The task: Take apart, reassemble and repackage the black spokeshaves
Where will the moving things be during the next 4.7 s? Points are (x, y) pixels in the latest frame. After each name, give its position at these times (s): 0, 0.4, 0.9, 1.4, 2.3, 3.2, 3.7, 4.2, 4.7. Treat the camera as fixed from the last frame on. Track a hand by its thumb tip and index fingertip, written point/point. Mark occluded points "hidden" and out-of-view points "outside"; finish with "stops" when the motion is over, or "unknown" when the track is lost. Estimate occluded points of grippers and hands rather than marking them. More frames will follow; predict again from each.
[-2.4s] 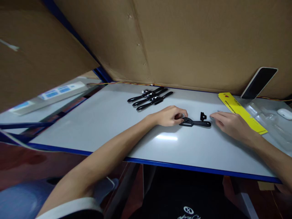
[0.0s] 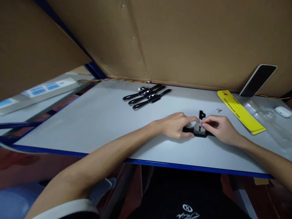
black spokeshave cap iron: (202, 115) (202, 114) (205, 118) (207, 117) (199, 130) stops
small silver thumbscrew: (219, 110) (219, 110) (219, 110) (219, 110) (219, 110) (218, 111) (209, 117) (200, 128) (199, 129)
left hand: (193, 135)/(199, 124) (193, 135)/(198, 124) (193, 135)/(198, 125) (193, 135)/(198, 125) (192, 135)/(196, 126) (197, 133)/(199, 125) (197, 132)/(199, 125) stops
right hand: (203, 124)/(201, 126) (209, 118)/(200, 118) (211, 119)/(204, 120) (212, 117)/(204, 119) (204, 129)/(195, 124) (218, 112)/(218, 111) (211, 119)/(208, 120) (203, 129)/(199, 132) (204, 129)/(201, 133)

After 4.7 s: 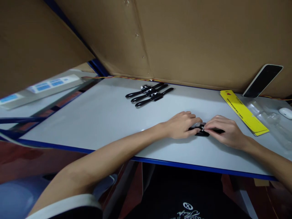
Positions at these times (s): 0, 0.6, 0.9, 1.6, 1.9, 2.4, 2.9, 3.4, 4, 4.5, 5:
black spokeshave body: (202, 133) (202, 133) (202, 132) (201, 132) (201, 132) (202, 132) (201, 131) (202, 132) (202, 132) (205, 132) (203, 127)
left hand: (200, 130)/(201, 126) (200, 131)/(201, 126) (200, 131)/(200, 126) (200, 130)/(199, 126) (200, 131)/(200, 126) (200, 131)/(201, 126) (199, 131)/(200, 126) (198, 131)/(201, 125) (199, 132)/(201, 125) (200, 131)/(200, 124) (196, 121)/(196, 117)
right hand: (206, 129)/(203, 132) (206, 130)/(201, 132) (205, 130)/(205, 132) (203, 130)/(203, 131) (205, 130)/(198, 128) (204, 129)/(203, 129) (205, 128)/(206, 131) (208, 131)/(206, 134) (205, 132)/(210, 135) (213, 130)/(216, 136) (209, 127)/(201, 120)

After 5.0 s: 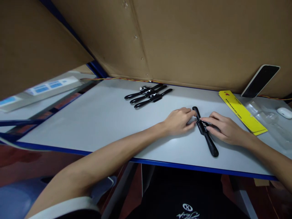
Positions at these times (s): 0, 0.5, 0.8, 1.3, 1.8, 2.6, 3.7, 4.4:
black spokeshave body: (202, 127) (200, 133) (199, 132) (199, 132) (200, 131) stops
left hand: (195, 122)/(195, 118) (197, 131)/(201, 125) (199, 141)/(206, 125) (200, 140)/(207, 125) (199, 136)/(201, 124) (199, 130)/(191, 130) (197, 130)/(187, 129) (198, 129)/(188, 128)
right hand: (208, 127)/(199, 120) (205, 131)/(197, 127) (204, 130)/(200, 129) (203, 129)/(204, 130) (203, 128)/(204, 127) (205, 132)/(201, 127) (203, 132)/(204, 129) (201, 129)/(207, 131)

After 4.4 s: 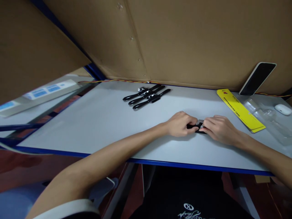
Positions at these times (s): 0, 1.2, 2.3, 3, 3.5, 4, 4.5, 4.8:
left hand: (196, 128)/(187, 128) (192, 120)/(195, 119) (194, 127)/(196, 124) (195, 127)/(197, 121) (196, 125)/(198, 120) (195, 124)/(200, 118) (196, 127)/(199, 120) (196, 127)/(199, 121)
right hand: (200, 128)/(206, 130) (216, 112)/(220, 114) (207, 126)/(201, 121) (199, 125)/(204, 126) (199, 125)/(203, 126) (199, 125)/(203, 129) (204, 128)/(204, 122) (205, 125)/(205, 124)

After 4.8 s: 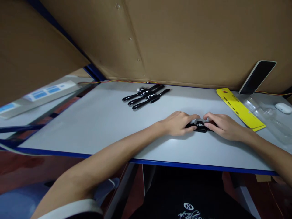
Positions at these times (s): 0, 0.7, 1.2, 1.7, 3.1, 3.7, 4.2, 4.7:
black spokeshave body: (200, 127) (199, 128) (200, 127) (200, 127) (200, 122) (200, 119) (204, 112) (201, 110)
black spokeshave cap iron: (200, 125) (199, 124) (200, 124) (200, 124) (201, 123) (201, 120) (205, 114) (203, 112)
small silver thumbscrew: (201, 125) (200, 124) (200, 125) (201, 124) (202, 124) (202, 121) (204, 118) (202, 114)
left hand: (196, 127)/(199, 120) (196, 124)/(198, 121) (196, 125)/(196, 121) (195, 131)/(198, 120) (196, 122)/(191, 122) (196, 120)/(191, 121) (195, 119)/(193, 118) (195, 117)/(194, 116)
right hand: (205, 124)/(205, 123) (204, 126)/(204, 123) (205, 126)/(204, 123) (204, 132)/(200, 120) (201, 123)/(210, 128) (199, 123)/(208, 130) (201, 120)/(202, 123) (204, 116)/(205, 121)

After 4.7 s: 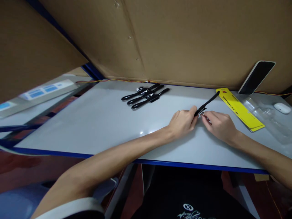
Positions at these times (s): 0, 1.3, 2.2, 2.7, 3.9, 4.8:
black spokeshave body: (200, 110) (205, 111) (204, 109) (205, 111) (209, 118) (204, 111)
left hand: (195, 116)/(194, 116) (196, 119)/(197, 117) (192, 112)/(193, 114) (195, 115)/(195, 118) (196, 117)/(198, 123) (200, 117)/(197, 121)
right hand: (203, 116)/(204, 121) (201, 119)/(203, 124) (203, 118)/(203, 119) (202, 119)/(202, 118) (204, 121)/(210, 129) (206, 111)/(203, 122)

